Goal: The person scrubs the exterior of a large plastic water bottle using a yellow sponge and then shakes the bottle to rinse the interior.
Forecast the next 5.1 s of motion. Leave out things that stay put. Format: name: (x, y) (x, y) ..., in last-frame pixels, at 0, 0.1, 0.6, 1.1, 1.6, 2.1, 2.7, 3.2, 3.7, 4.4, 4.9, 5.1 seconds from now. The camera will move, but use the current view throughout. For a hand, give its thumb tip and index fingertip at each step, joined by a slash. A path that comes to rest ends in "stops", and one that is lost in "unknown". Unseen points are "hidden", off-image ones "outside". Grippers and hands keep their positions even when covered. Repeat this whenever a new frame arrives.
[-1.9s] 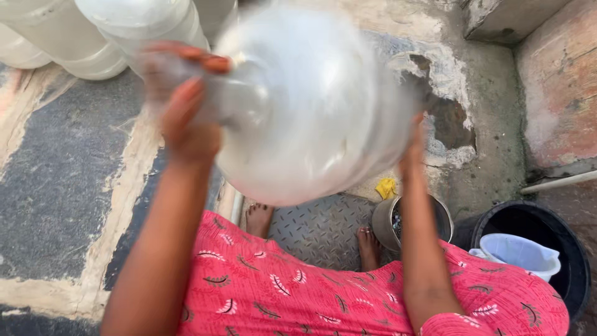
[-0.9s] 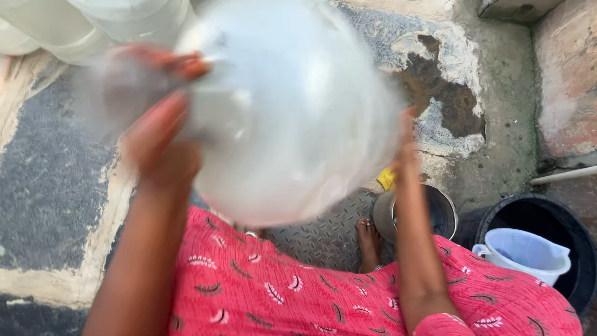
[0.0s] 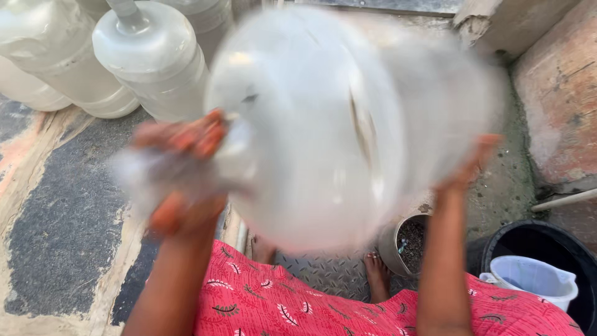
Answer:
large clear plastic water bottle: (340, 126) (312, 149) (305, 150) (291, 147) (301, 184) (319, 143) (354, 95) (415, 98) (447, 89) (369, 137) (438, 112) (435, 109)
left hand: (175, 206)/(182, 152) (225, 141)/(220, 119) (85, 133)/(113, 92) (205, 144)/(201, 125) (223, 144)/(220, 123) (196, 136)/(202, 107) (194, 91)/(206, 92) (254, 90)/(262, 99) (248, 63)/(248, 60) (244, 83)/(242, 113) (199, 57)/(211, 59) (204, 51)/(222, 67)
right hand: (440, 134)/(430, 130) (408, 153)/(407, 158) (474, 136)/(426, 134) (418, 140)/(397, 135) (378, 169)/(374, 171) (426, 145)/(411, 143) outside outside outside (480, 131)/(472, 141) outside outside/(595, 120)

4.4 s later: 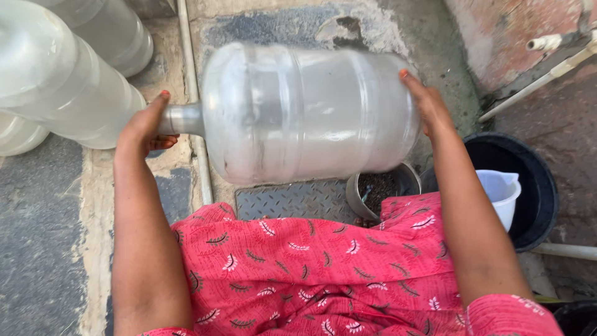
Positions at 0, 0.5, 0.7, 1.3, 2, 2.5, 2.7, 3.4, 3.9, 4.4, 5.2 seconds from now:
large clear plastic water bottle: (308, 112) (349, 66) (350, 64) (316, 75) (327, 80) (313, 63) (339, 72) (322, 118) (352, 78) (323, 132) (343, 73)
left hand: (162, 90)/(172, 122) (80, 70)/(97, 70) (89, 63)/(120, 77) (128, 85)/(130, 81) (136, 80)/(164, 92) (105, 84)/(105, 69) (115, 77)/(133, 77) (178, 104)/(181, 119) (131, 74)/(154, 67) (180, 101)/(184, 128) (103, 62)/(126, 74)
right hand: (407, 77)/(405, 90) (525, 62)/(501, 29) (516, 69)/(497, 40) (452, 70)/(460, 47) (479, 66)/(468, 54) (497, 84)/(486, 47) (499, 83)/(471, 53) (433, 78)/(437, 92) (531, 81)/(507, 48) (423, 89)/(430, 101) (518, 76)/(498, 49)

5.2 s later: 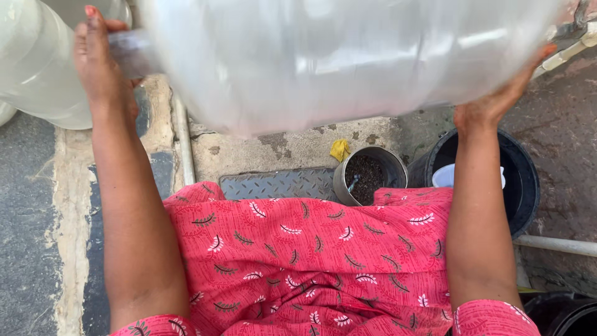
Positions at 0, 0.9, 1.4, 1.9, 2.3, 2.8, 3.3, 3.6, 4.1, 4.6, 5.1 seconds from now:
large clear plastic water bottle: (345, 47) (346, 36) (328, 101) (344, 52) (338, 46) (337, 33) (368, 42) (327, 111) (355, 49) (324, 87) (328, 32)
left hand: (89, 21)/(115, 38) (129, 45)/(141, 40) (175, 80)/(180, 107) (77, 11)/(90, 13) (103, 27)/(128, 45) (111, 40)/(102, 29) (103, 25)/(136, 39) (169, 72)/(179, 102) (111, 30)/(109, 23) (151, 52)/(166, 85) (77, 30)/(79, 10)
right hand: (519, 57)/(500, 32) (543, 66)/(510, 29) (434, 63)/(445, 74) (567, 68)/(535, 27) (507, 51)/(496, 35) (533, 55)/(505, 49) (526, 56)/(499, 36) (436, 71)/(428, 80) (551, 53)/(527, 20) (460, 57)/(452, 62) (549, 47)/(526, 9)

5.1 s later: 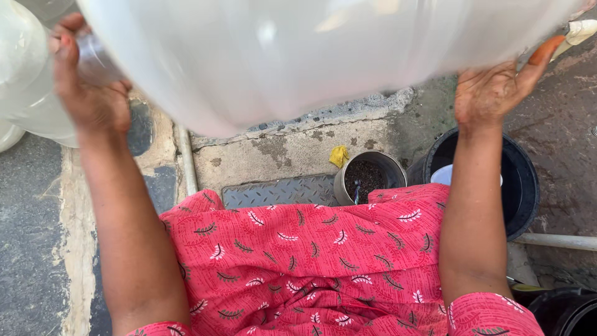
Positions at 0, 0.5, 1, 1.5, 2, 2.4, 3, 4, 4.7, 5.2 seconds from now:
large clear plastic water bottle: (317, 42) (320, 62) (324, 34) (324, 48) (317, 43) (347, 59) (310, 92) (313, 125) (329, 52) (307, 124)
left hand: (76, 50)/(79, 32) (109, 52)/(137, 72) (106, 55)/(101, 44) (99, 47)/(126, 64) (118, 58)/(115, 54) (94, 43)/(110, 60) (150, 80)/(153, 85) (171, 92)/(178, 116) (57, 43)/(78, 59) (170, 99)/(176, 115)
right hand: (532, 47)/(508, 11) (475, 52)/(460, 38) (521, 49)/(499, 23) (498, 55)/(486, 35) (470, 51)/(474, 30) (499, 60)/(471, 36) (436, 69)/(434, 69) (409, 81)/(409, 91) (474, 69)/(455, 49) (397, 81)/(405, 91)

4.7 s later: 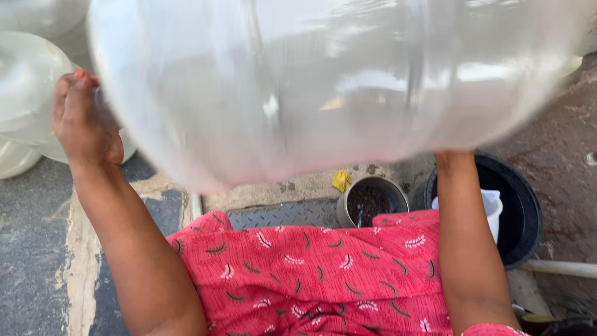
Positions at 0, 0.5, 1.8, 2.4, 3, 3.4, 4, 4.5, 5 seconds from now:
large clear plastic water bottle: (326, 79) (310, 145) (331, 65) (331, 86) (313, 80) (331, 85) (318, 76) (336, 80) (316, 87)
left hand: (82, 78)/(100, 91) (180, 124)/(185, 138) (139, 88)/(126, 75) (135, 70)/(157, 86) (96, 94)/(93, 77) (113, 83)/(126, 93) (117, 90)/(113, 74) (118, 82)/(146, 92) (135, 93)/(142, 96)
right hand: (465, 92)/(447, 73) (394, 104)/(403, 112) (488, 75)/(476, 57) (482, 63)/(465, 47) (528, 88)/(495, 49) (511, 84)/(481, 53) (536, 84)/(495, 56) (502, 84)/(482, 61) (445, 82)/(460, 64)

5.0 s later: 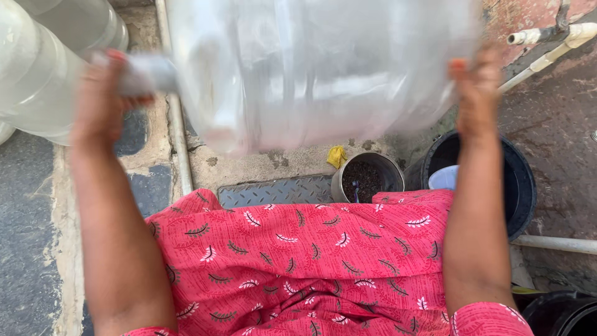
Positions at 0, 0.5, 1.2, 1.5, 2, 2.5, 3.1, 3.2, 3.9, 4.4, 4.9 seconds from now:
large clear plastic water bottle: (322, 61) (350, 58) (326, 37) (353, 52) (317, 116) (362, 55) (314, 123) (310, 112) (349, 42) (316, 90) (354, 50)
left hand: (122, 58)/(130, 63) (111, 49)/(119, 53) (68, 55)/(77, 33) (95, 43)/(129, 48) (165, 86)/(172, 110) (122, 46)/(121, 37) (176, 89)/(179, 116) (172, 84)/(175, 105) (113, 55)/(132, 65) (144, 78)/(151, 80) (117, 62)/(127, 61)
right hand: (461, 60)/(477, 42) (517, 72)/(507, 44) (555, 61)/(534, 17) (508, 65)/(491, 34) (418, 75)/(421, 88) (503, 68)/(487, 30) (410, 82)/(407, 92) (411, 78)/(409, 87) (500, 69)/(471, 44) (432, 80)/(434, 79) (493, 72)/(472, 51)

